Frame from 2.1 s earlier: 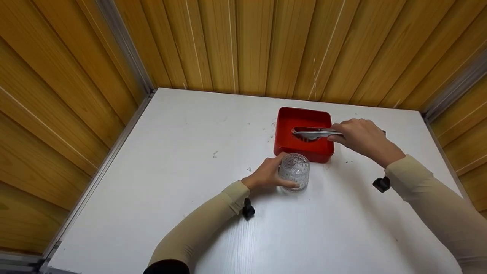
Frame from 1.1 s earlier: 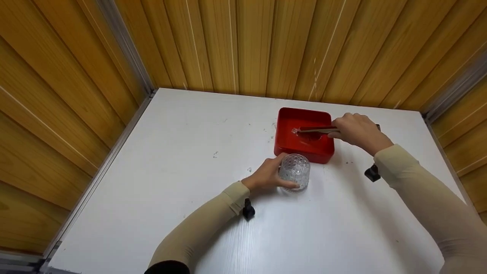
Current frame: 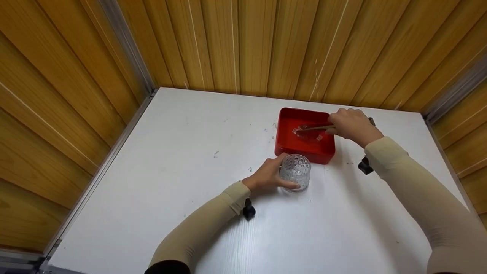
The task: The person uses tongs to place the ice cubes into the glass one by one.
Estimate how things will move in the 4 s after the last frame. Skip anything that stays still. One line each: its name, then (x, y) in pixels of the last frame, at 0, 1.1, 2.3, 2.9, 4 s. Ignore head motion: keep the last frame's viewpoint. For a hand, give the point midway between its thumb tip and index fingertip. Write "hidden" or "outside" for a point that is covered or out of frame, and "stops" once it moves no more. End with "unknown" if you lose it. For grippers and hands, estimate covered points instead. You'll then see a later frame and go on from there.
metal tongs: (323, 128) (323, 128) (324, 129) (330, 130) (332, 132)
right hand: (332, 134) (330, 135) (334, 137) (341, 139) (345, 139)

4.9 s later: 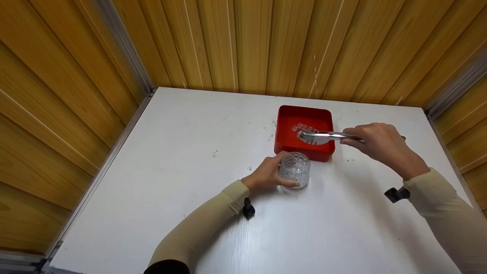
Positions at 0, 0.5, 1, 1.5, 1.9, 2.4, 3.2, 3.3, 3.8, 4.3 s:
metal tongs: (332, 135) (329, 143) (327, 153) (326, 156) (325, 156) (325, 157) (322, 151) (321, 150) (319, 138) (319, 128)
clear ice cube: (299, 134) (295, 142) (292, 151) (291, 154) (290, 155) hidden hidden hidden hidden hidden
right hand: (347, 144) (344, 152) (341, 162) (339, 163) (339, 165) (338, 164) (336, 159) (335, 157) (332, 146) (332, 137)

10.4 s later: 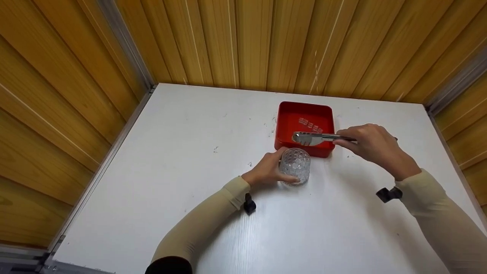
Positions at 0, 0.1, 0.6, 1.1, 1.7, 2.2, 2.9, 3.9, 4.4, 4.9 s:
metal tongs: (326, 137) (326, 139) (325, 153) (326, 153) (325, 154) (326, 152) (329, 144) (331, 127) (328, 121) (327, 120)
clear ice cube: (294, 137) (294, 139) (292, 152) (292, 153) (291, 153) hidden hidden hidden hidden hidden
right hand: (340, 145) (339, 147) (339, 160) (340, 162) (339, 161) (341, 160) (343, 153) (339, 135) (339, 130) (337, 127)

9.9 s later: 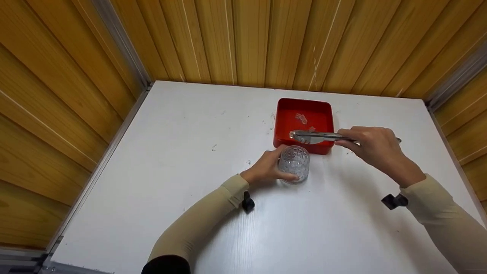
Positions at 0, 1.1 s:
metal tongs: (326, 136) (330, 148)
clear ice cube: (291, 134) (294, 146)
right hand: (342, 145) (345, 157)

